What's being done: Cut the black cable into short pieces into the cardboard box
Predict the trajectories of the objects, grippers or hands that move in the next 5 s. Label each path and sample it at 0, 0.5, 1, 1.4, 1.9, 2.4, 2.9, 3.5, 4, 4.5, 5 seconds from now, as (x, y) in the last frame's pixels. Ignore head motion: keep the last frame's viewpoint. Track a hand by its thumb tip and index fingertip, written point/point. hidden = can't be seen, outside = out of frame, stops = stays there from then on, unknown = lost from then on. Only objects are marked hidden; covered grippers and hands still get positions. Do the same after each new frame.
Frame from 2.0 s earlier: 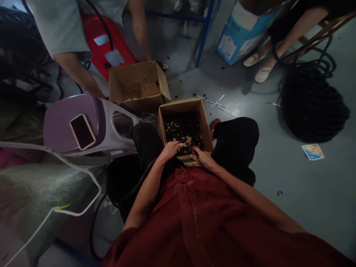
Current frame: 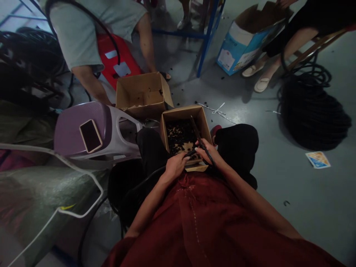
black cable: (157, 171) (155, 171) (156, 171) (155, 171) (153, 172) (144, 179) (142, 187) (141, 188) (147, 186) (147, 187) (142, 188)
large black scissors: (200, 140) (196, 157) stops
left hand: (187, 157)/(188, 155) (180, 147)/(181, 143) (182, 149)/(183, 144) (183, 150)/(184, 146) (182, 150)/(184, 149) (185, 148)/(184, 153) (183, 150)/(183, 149) (183, 148)/(184, 151) (183, 150)/(184, 148) (183, 150)/(184, 149) (184, 149)/(185, 153)
right hand: (196, 149)/(196, 145) (194, 165)/(194, 156) (193, 162)/(194, 154) (193, 161)/(193, 154) (196, 161)/(194, 156) (196, 161)/(194, 155) (193, 161)/(192, 156) stops

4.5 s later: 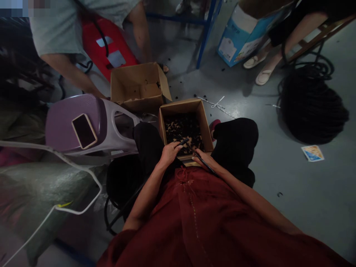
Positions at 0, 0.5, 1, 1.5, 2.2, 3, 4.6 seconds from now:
black cable: (145, 183) (140, 185) (143, 184) (140, 186) (139, 187) (171, 155) (157, 141)
large black scissors: (195, 153) (194, 152) (194, 152) (194, 153) (198, 144) (215, 125) (221, 122)
left hand: (181, 146)/(183, 145) (182, 144)/(183, 148) (182, 147)/(182, 149) (183, 148)/(182, 152) (184, 149)/(184, 151) (169, 165)/(170, 162) (146, 151)/(145, 145)
right hand: (193, 158)/(192, 155) (193, 158)/(191, 154) (191, 158)/(191, 154) (192, 158)/(192, 154) (193, 151)/(195, 148) (205, 134)/(208, 127) (208, 130)/(213, 123)

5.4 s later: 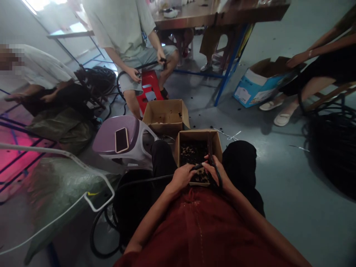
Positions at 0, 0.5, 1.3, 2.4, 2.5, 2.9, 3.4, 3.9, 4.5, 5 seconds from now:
large black scissors: (211, 159) (212, 160) (215, 162) (209, 169) (209, 171) (210, 171) (209, 173) (211, 174) (206, 171) (204, 170)
left hand: (196, 171)/(196, 168) (200, 172)/(198, 171) (204, 172)/(204, 171) (188, 156)/(190, 152) (189, 159)/(191, 154) (189, 159)/(189, 155) (188, 159)/(188, 155) (189, 159)/(189, 155) (193, 161)/(194, 157) (194, 163)/(195, 159)
right hand: (203, 163)/(205, 159) (204, 166)/(206, 162) (208, 165)/(208, 163) (205, 173)/(204, 166) (205, 177)/(205, 167) (206, 175)/(206, 168) (205, 177)/(205, 170) (206, 176)/(206, 170) (201, 172)/(202, 167) (201, 172)/(200, 166)

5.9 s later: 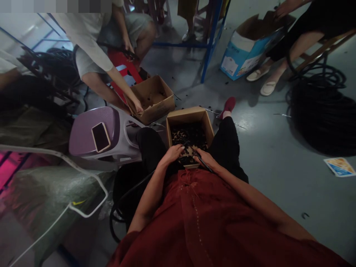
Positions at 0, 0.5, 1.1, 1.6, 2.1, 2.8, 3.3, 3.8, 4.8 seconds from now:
black cable: (148, 177) (145, 183) (146, 186) (145, 188) (144, 187) (144, 187) (144, 188) (144, 189) (146, 195)
large black scissors: (196, 154) (196, 153) (197, 153) (196, 154) (196, 154) (196, 154) (196, 154) (196, 154) (202, 143)
left hand: (185, 147)/(185, 151) (184, 147)/(185, 150) (184, 148)/(186, 148) (185, 149)/(184, 154) (185, 149)/(185, 154) (186, 149)/(183, 154) (186, 148)/(186, 153) (185, 147)/(187, 151) (194, 158)/(195, 159)
right hand: (194, 157)/(193, 154) (194, 157)/(192, 151) (194, 157)/(194, 155) (196, 159)/(194, 157) (197, 159)/(195, 157) (197, 160)/(196, 157) (198, 160)/(196, 157) (198, 159)/(197, 157) (197, 149)/(198, 145)

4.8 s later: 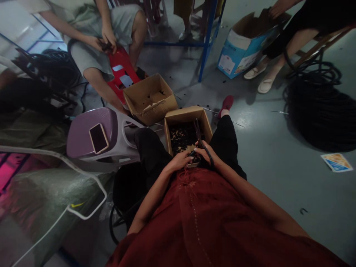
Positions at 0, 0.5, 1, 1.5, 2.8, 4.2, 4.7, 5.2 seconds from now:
black cable: (145, 196) (192, 150) (192, 150) (183, 144) (177, 141) (183, 144) stops
large black scissors: (200, 142) (210, 135) (210, 136) (201, 143) (196, 153) stops
left hand: (193, 158)/(193, 158) (187, 160)/(188, 158) (188, 158)/(189, 154) (183, 149)/(184, 147) (177, 145)/(177, 141) (182, 145)/(184, 150) (183, 146)/(183, 152) (181, 149)/(181, 151)
right hand: (195, 149)/(197, 144) (202, 140)/(205, 136) (200, 141)/(204, 137) (196, 146)/(198, 143) (192, 158)/(193, 152) (196, 156)/(194, 153) (194, 157)/(192, 152) (192, 157)/(192, 154)

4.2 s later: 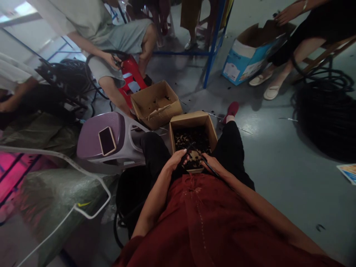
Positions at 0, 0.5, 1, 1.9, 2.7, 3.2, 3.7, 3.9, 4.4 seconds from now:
black cable: (188, 149) (189, 148) (187, 150) (188, 151) (187, 151) (188, 152) (187, 152) (188, 154) (195, 155)
large black scissors: (201, 157) (200, 157) (199, 158) (198, 159) (197, 158) (197, 160) (197, 159) (198, 159) (203, 149)
left hand: (188, 149)/(189, 154) (188, 151)/(188, 157) (186, 154)/(186, 155) (188, 153)/(187, 158) (186, 155)/(187, 159) (187, 155)/(186, 161) (188, 153)/(186, 161) (189, 155)/(187, 160) (197, 159)/(194, 164)

